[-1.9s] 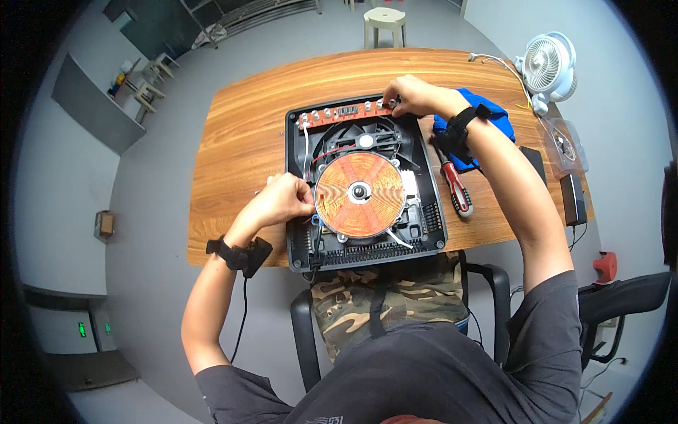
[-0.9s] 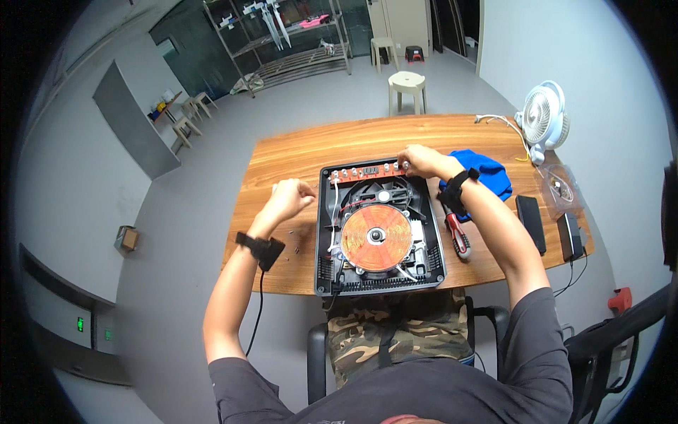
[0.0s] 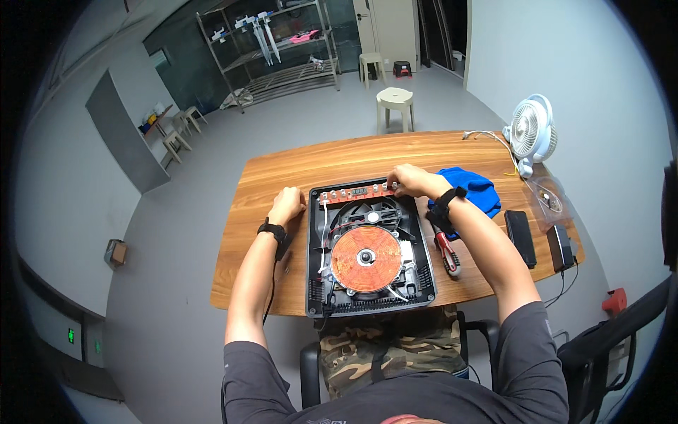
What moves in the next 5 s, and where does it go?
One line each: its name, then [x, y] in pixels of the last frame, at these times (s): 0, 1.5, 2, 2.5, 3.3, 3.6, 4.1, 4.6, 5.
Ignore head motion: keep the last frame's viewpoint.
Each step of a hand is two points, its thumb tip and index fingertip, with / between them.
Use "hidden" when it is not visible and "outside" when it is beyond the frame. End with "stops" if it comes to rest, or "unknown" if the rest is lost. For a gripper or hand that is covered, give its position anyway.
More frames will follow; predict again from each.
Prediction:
red and white handled screwdriver: [443, 246] [443, 246] [443, 246] [441, 244] [405, 229] [399, 231] [401, 232] [403, 222] [406, 218]
left hand: [302, 206]/[301, 204] [286, 211]/[289, 207] [295, 203]/[296, 199] [351, 217]/[351, 212] [350, 210]/[351, 205] [352, 218]/[353, 212] [354, 219]/[356, 215] [356, 216]/[358, 210] [356, 205]/[359, 206]
right hand: [398, 195]/[390, 186] [398, 194]/[390, 185] [407, 186]/[404, 172] [434, 247]/[448, 231] [414, 233]/[410, 218] [406, 235]/[404, 222] [409, 237]/[404, 223] [411, 229]/[406, 213] [412, 224]/[409, 212]

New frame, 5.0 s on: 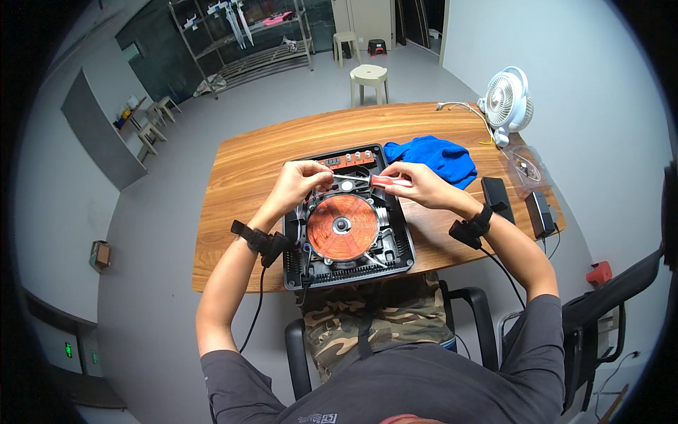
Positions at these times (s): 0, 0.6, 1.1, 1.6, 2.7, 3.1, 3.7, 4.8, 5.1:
red and white handled screwdriver: [378, 181] [375, 178] [394, 131] [380, 125] [373, 130] stops
left hand: [329, 174]/[332, 175] [326, 175]/[331, 177] [325, 172]/[326, 160] [330, 170]/[334, 160] [330, 168]/[333, 163] stops
right hand: [386, 190]/[383, 179] [394, 193]/[389, 171] [405, 127]/[411, 116] [374, 115]/[384, 99] [364, 123]/[374, 106] [360, 107]/[373, 105] [356, 108]/[380, 109] [362, 105]/[377, 98] [365, 111]/[371, 105]

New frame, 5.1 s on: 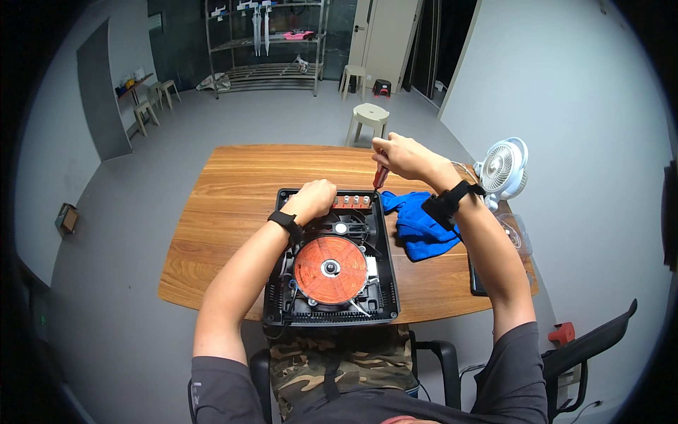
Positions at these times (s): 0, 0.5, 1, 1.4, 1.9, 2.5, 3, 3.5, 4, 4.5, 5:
left hand: [322, 203]/[324, 202] [321, 203]/[323, 201] [322, 202]/[323, 201] [322, 202]/[323, 202] [320, 204]/[323, 202] [320, 204]/[322, 202] [321, 204]/[322, 203] [323, 202]/[328, 202] [299, 185]/[304, 179] [260, 210]/[262, 204] [264, 209]/[264, 208]
right hand: [376, 157]/[382, 152] [377, 157]/[394, 159] [374, 157]/[383, 150] [379, 160]/[392, 155] [382, 162]/[381, 151] [378, 162]/[386, 158] [374, 158]/[385, 152] [375, 167]/[388, 163] [386, 174]/[397, 173] [386, 171]/[399, 176] [384, 171]/[393, 179]

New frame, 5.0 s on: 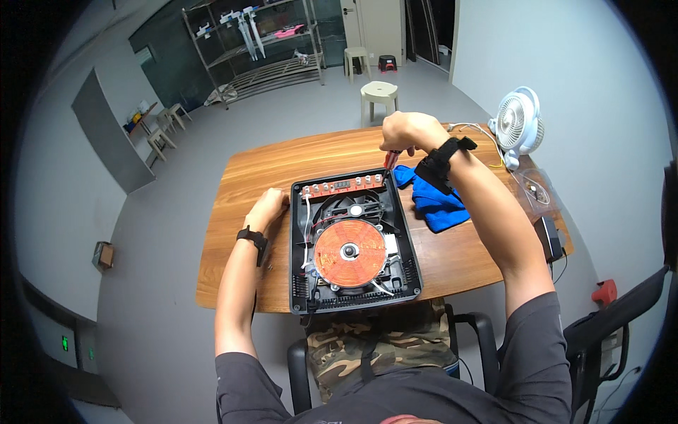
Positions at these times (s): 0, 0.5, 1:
right hand: [389, 146]/[400, 152] [391, 141]/[382, 136] [385, 144]/[389, 140]

